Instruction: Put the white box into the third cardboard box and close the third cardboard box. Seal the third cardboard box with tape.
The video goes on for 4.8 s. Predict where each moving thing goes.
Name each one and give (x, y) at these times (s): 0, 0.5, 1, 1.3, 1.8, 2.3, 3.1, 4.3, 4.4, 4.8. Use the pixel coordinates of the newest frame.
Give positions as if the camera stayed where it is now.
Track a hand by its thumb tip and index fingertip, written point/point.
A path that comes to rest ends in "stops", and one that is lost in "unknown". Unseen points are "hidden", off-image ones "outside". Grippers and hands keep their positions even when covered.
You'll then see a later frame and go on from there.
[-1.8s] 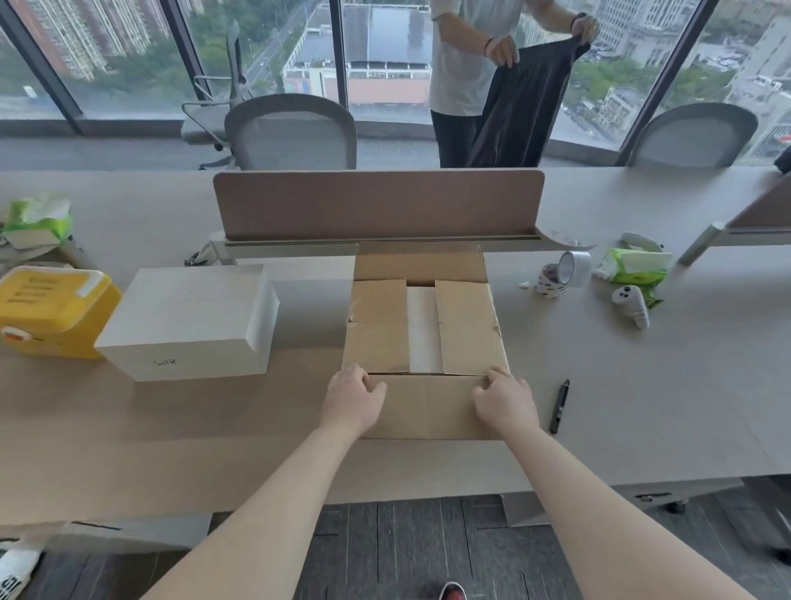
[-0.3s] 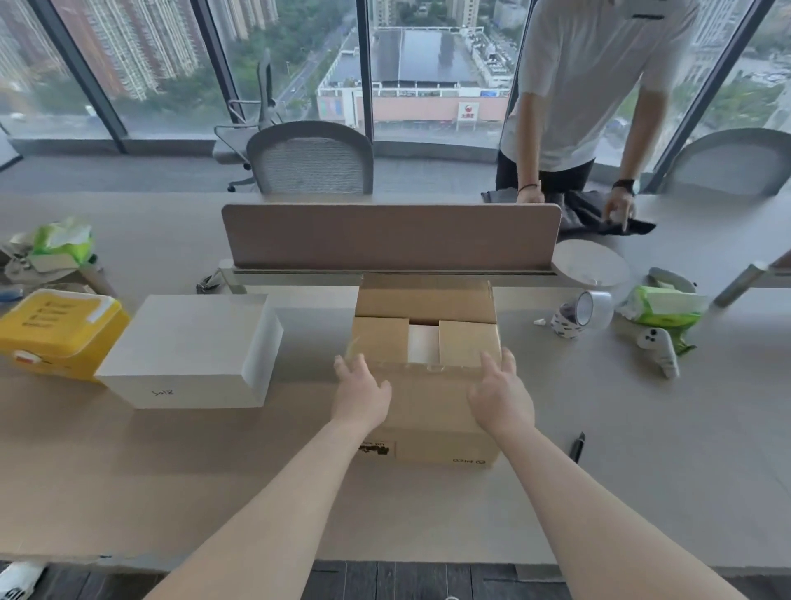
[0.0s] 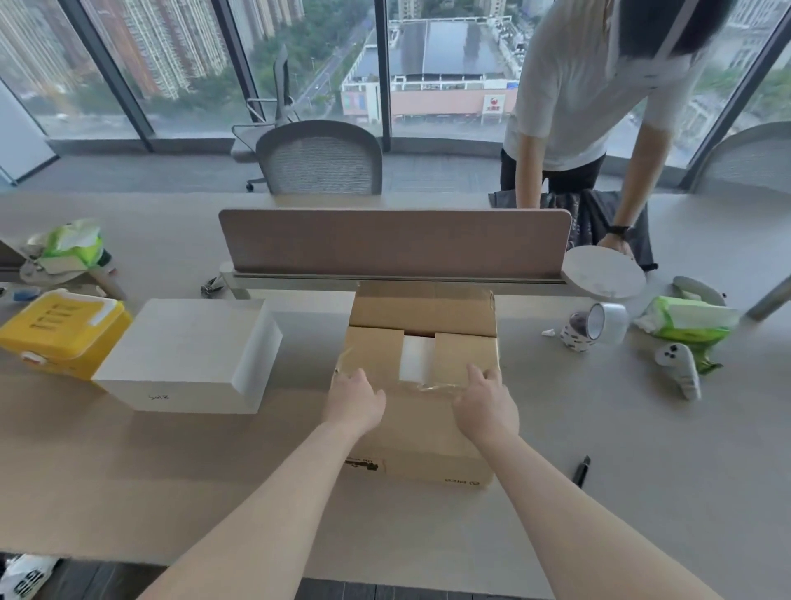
brown cardboard box: (418, 384) (417, 379) (417, 377) (417, 374) (418, 398) stops
left hand: (377, 387)/(362, 381) (371, 320)/(367, 318) (371, 302)/(357, 288) (364, 302)/(346, 267) (363, 357)/(363, 362) (376, 386)/(374, 379) (450, 370)/(449, 365) (604, 296)/(596, 306) (605, 297)/(597, 309) (618, 289)/(605, 301)
right hand: (473, 394)/(470, 375) (467, 334)/(472, 335) (465, 310)/(491, 295) (484, 311)/(503, 281) (477, 369)/(474, 377) (449, 403)/(457, 385) (493, 382)/(509, 375) (619, 303)/(618, 311) (620, 301)/(617, 310) (622, 297)/(618, 300)

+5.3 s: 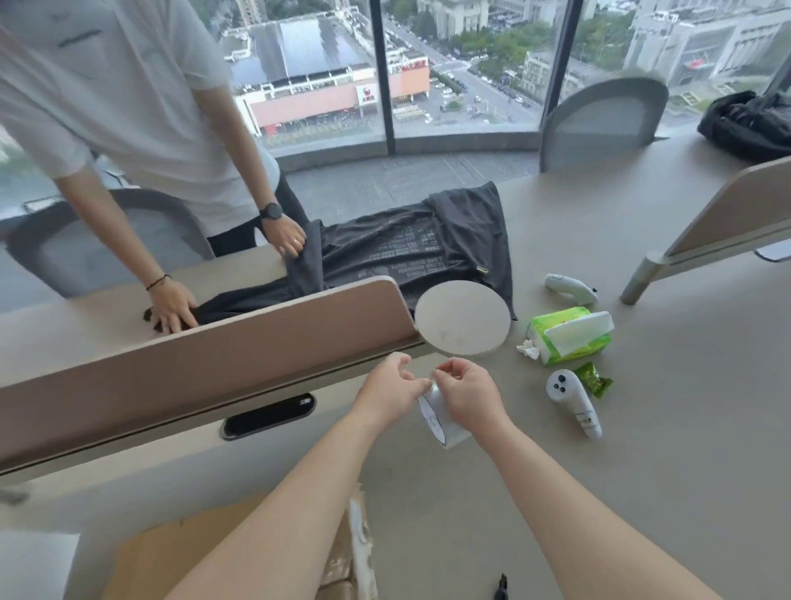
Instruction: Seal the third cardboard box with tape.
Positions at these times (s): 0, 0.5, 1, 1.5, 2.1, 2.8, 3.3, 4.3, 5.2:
brown cardboard box: (210, 550) (210, 550) (210, 550) (210, 550) (210, 550) (210, 550) (210, 550) (210, 550) (284, 588)
roll of clear tape: (442, 417) (236, 559) outside outside outside outside outside outside outside
left hand: (432, 381)/(413, 361) (187, 527)/(173, 544) outside outside outside outside outside outside outside
right hand: (437, 373)/(435, 379) (214, 504)/(205, 519) outside outside outside outside outside outside outside/(205, 574)

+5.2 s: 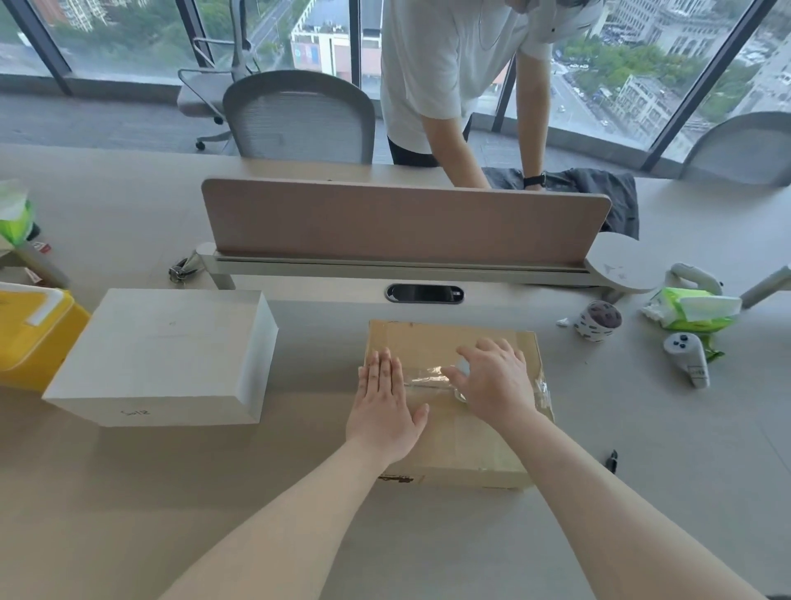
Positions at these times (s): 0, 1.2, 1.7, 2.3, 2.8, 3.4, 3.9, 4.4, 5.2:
brown cardboard box: (455, 402) (475, 402) (480, 401) (493, 401) (500, 403) (506, 399) (505, 398) (509, 398) (507, 388)
roll of clear tape: (462, 377) (522, 382) (544, 379) (576, 390) (569, 392) (569, 403) (568, 407) (566, 410) (588, 414)
left hand: (423, 400)/(389, 356) (485, 409)/(436, 360) (511, 411)/(460, 363) (544, 414)/(491, 363) (547, 411)/(491, 362) (570, 417)/(529, 368) (560, 414)/(547, 364) (568, 413)/(550, 362) (595, 419)/(588, 388)
right hand: (447, 360)/(458, 350) (511, 365)/(521, 371) (531, 369)/(546, 371) (561, 376)/(577, 380) (558, 377)/(571, 380) (550, 385)/(580, 404) (563, 392)/(580, 404) (562, 395)/(574, 407) (603, 402)/(603, 402)

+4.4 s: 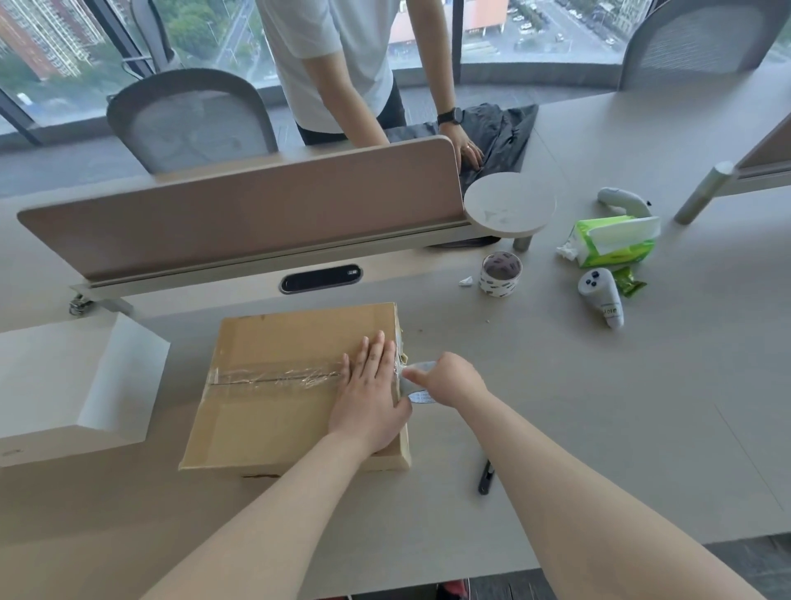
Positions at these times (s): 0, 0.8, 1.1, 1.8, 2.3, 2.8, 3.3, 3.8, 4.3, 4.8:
roll of clear tape: (420, 382) (440, 384) (439, 386) (433, 384) (430, 385) (437, 384) (458, 371) (466, 370) (475, 360) (485, 370)
black pen-style cutter: (487, 476) (487, 476) (487, 476) (500, 438) (493, 402) (483, 383) (448, 393) (442, 383) (476, 421) (496, 426)
left hand: (407, 388)/(388, 335) (437, 389)/(435, 356) (438, 379)/(435, 364) (448, 384)/(424, 367) (425, 380)/(423, 371) (433, 380)/(431, 376) (446, 372)/(452, 372) (454, 369)/(460, 371) (460, 363)/(457, 364) (469, 369)/(468, 373)
right hand: (410, 368)/(435, 376) (454, 368)/(470, 366) (480, 399)/(485, 405) (494, 457)/(499, 466) (476, 420)/(485, 418) (469, 403)/(472, 402) (441, 411)/(439, 412) (441, 391)/(442, 393) (472, 432)/(469, 438) (491, 439)/(488, 441)

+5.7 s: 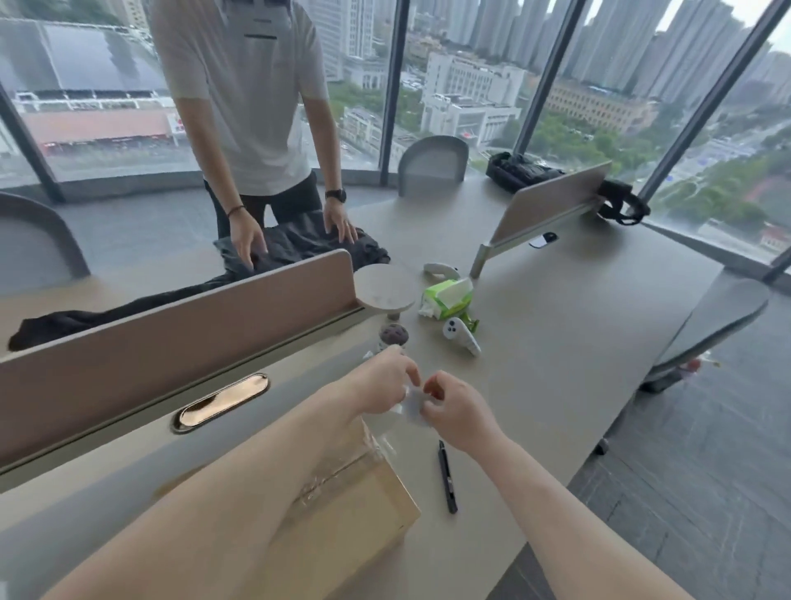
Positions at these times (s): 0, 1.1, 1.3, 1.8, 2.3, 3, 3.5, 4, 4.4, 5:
brown cardboard box: (321, 507) (321, 507) (321, 507) (321, 507) (321, 507) (321, 507) (321, 507) (321, 507) (321, 507) (311, 520)
roll of clear tape: (415, 403) (421, 338) (415, 330) stops
left hand: (400, 388)/(416, 383) (409, 313)/(400, 313) (403, 304)/(396, 307) (398, 303)/(392, 306) (396, 301)/(389, 308) (398, 331)/(394, 339) (373, 458)/(370, 449) (378, 480)/(371, 448) (379, 483)/(368, 449) (284, 511)/(254, 506)
right hand: (423, 402)/(427, 397) (423, 309)/(423, 315) (415, 301)/(416, 307) (407, 301)/(409, 306) (404, 297)/(413, 305) (415, 328)/(420, 332) (390, 439)/(392, 456) (391, 456)/(375, 451) (387, 454)/(375, 453) (343, 469)/(374, 449)

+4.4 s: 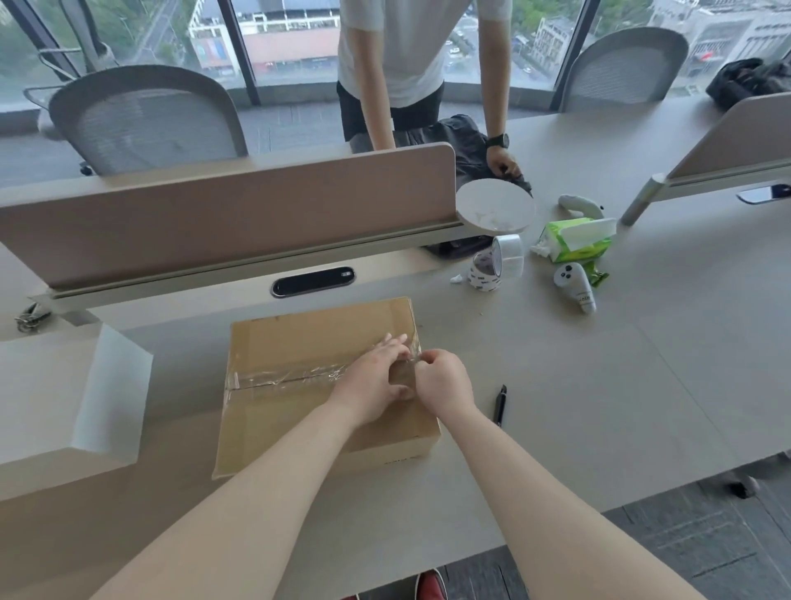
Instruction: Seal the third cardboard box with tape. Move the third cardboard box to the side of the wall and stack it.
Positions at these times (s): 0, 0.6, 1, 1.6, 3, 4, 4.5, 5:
brown cardboard box: (321, 386) (334, 393) (329, 388) (318, 388) outside hidden hidden hidden
left hand: (411, 390)/(410, 356) (311, 374)/(292, 361) (272, 379)/(230, 375) (270, 380)/(240, 386) unknown
right hand: (426, 365)/(417, 362) (376, 361)/(417, 358) (363, 361)/(420, 356) (375, 359)/(416, 371) outside unknown

